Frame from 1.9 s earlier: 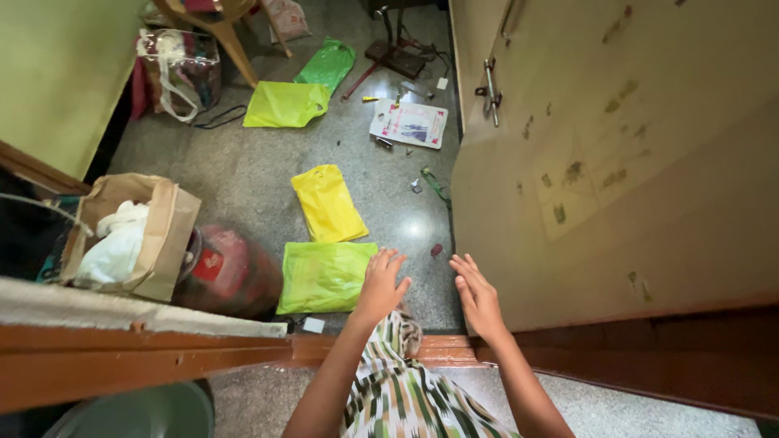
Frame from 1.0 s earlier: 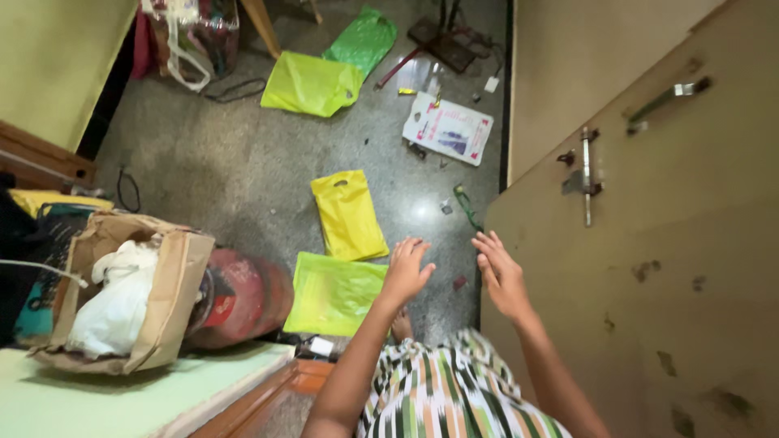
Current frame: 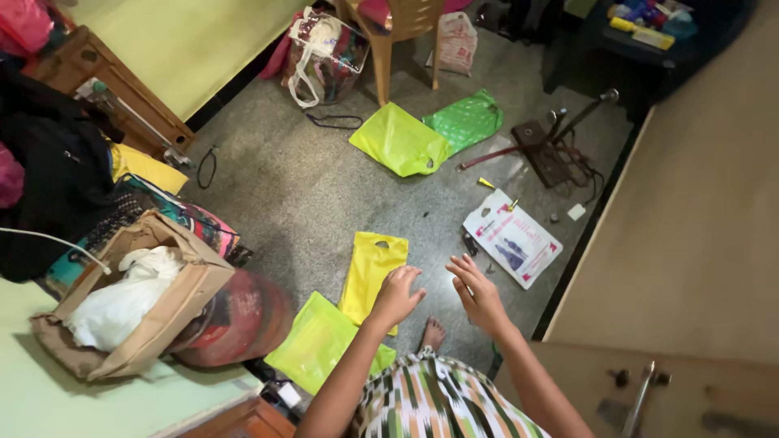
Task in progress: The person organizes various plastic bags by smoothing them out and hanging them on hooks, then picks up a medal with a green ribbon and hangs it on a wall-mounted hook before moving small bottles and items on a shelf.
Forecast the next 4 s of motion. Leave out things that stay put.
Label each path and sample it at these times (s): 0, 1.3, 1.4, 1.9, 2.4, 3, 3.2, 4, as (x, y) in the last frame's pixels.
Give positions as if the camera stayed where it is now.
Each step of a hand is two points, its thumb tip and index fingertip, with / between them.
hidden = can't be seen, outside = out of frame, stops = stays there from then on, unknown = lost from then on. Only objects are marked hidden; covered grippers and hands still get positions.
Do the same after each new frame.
left hand: (423, 292)/(420, 271) (383, 191)/(390, 190) (375, 196)/(382, 195) (382, 214)/(387, 211) (390, 235)/(394, 230) (371, 248)/(380, 245) (370, 253)/(379, 250) (385, 256)/(385, 263)
right hand: (456, 280)/(450, 267) (426, 161)/(419, 157) (422, 164)/(415, 161) (418, 175)/(409, 175) (410, 197)/(405, 200) (401, 232)/(401, 234) (397, 234)/(392, 231) (398, 265)/(395, 261)

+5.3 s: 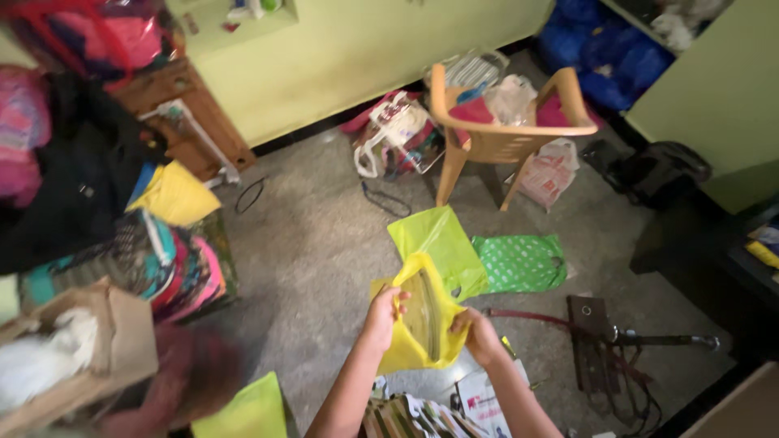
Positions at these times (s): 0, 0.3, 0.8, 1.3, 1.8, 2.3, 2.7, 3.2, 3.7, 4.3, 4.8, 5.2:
yellow plastic bag: (417, 316) (414, 272) (423, 242) (529, 231) (620, 208) (660, 142) (687, 105) (741, 130) outside outside outside outside
left hand: (397, 288)/(400, 286) (420, 260)/(412, 243) (448, 280)/(447, 252) (516, 227)/(519, 220) (602, 205)/(618, 190) (669, 156)/(684, 154) (686, 119)/(695, 116) (732, 135)/(736, 135) outside outside outside outside
right hand: (459, 315)/(454, 319) (414, 273)/(404, 276) (448, 258)/(434, 252) (531, 237)/(523, 235) (612, 218)/(610, 220) (675, 154)/(677, 154) (694, 114)/(698, 115) (755, 128)/(751, 131) outside outside outside outside

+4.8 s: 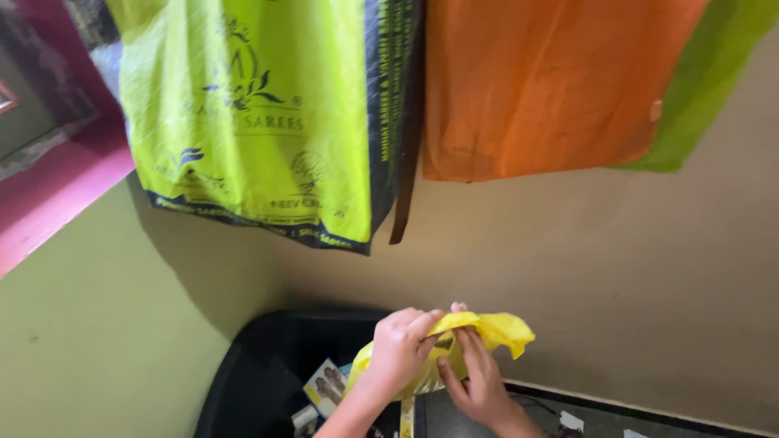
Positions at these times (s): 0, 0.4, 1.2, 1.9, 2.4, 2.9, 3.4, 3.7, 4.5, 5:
yellow plastic bag: (441, 348) (479, 298) (563, 76) outside outside outside outside outside outside outside
left hand: (438, 336)/(441, 314) (488, 238)/(479, 230) outside outside outside outside outside outside outside outside
right hand: (445, 359)/(457, 321) (501, 285)/(516, 240) outside unknown

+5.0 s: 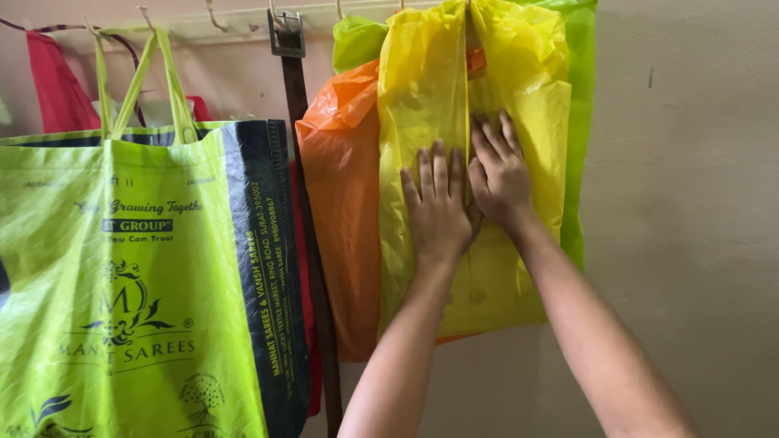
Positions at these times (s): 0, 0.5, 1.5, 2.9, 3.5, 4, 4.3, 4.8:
yellow plastic bag: (472, 168) (469, 173) (460, 249) hidden hidden hidden hidden hidden
left hand: (477, 192)/(453, 148) (479, 254)/(465, 216) outside unknown
right hand: (476, 160)/(474, 128) (484, 226)/(480, 192) outside unknown

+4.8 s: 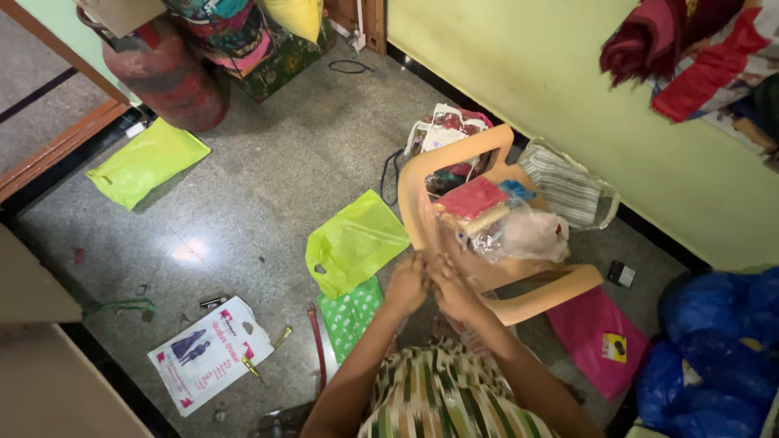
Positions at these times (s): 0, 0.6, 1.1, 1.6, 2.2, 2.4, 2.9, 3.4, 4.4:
left hand: (426, 278)/(420, 253) (437, 283)/(434, 269) (437, 280)/(440, 265) (423, 303)/(407, 281) (333, 363)/(319, 347) (326, 325)/(311, 308) (340, 211)/(337, 193) (341, 158)/(346, 142) (281, 12)/(293, 7)
right hand: (437, 287)/(429, 266) (441, 291)/(442, 282) (444, 286)/(447, 287) (434, 292)/(438, 293) (433, 283)/(437, 278) (422, 271)/(429, 266) (393, 180)/(392, 170) (401, 178)/(404, 179) (343, 122)/(346, 124)

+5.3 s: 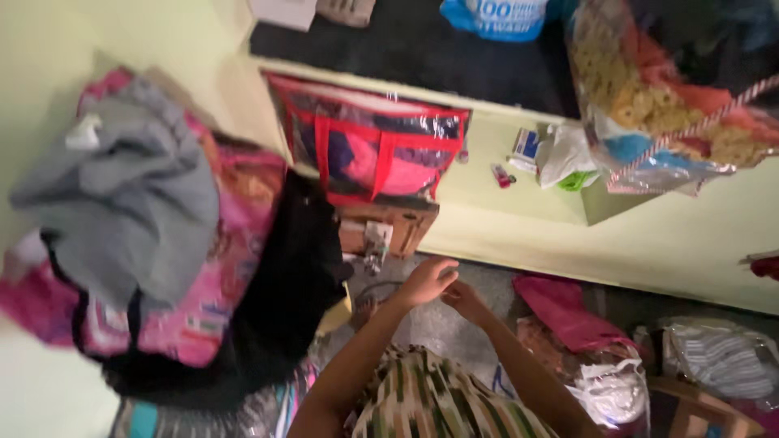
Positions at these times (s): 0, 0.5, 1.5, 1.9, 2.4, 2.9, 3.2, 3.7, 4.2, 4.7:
small clear bottle with pink cap: (464, 152) (464, 152) (464, 152) (476, 162) (475, 165) (540, 148) (519, 98) (416, 11) outside outside
left hand: (455, 276)/(455, 266) (449, 210)/(451, 206) (469, 192)/(469, 184) (470, 192)/(469, 185) (458, 186)/(458, 180) (531, 158)/(540, 156) (510, 101)/(517, 80) (411, 24)/(411, 5) (406, 20)/outside (407, 5)/outside
right hand: (436, 295)/(434, 284) (435, 223)/(437, 213) (452, 176)/(455, 152) (460, 179)/(468, 154) (462, 181)/(462, 170) (522, 181)/(545, 185) (500, 132)/(529, 126) (415, 37)/(423, 14) outside outside

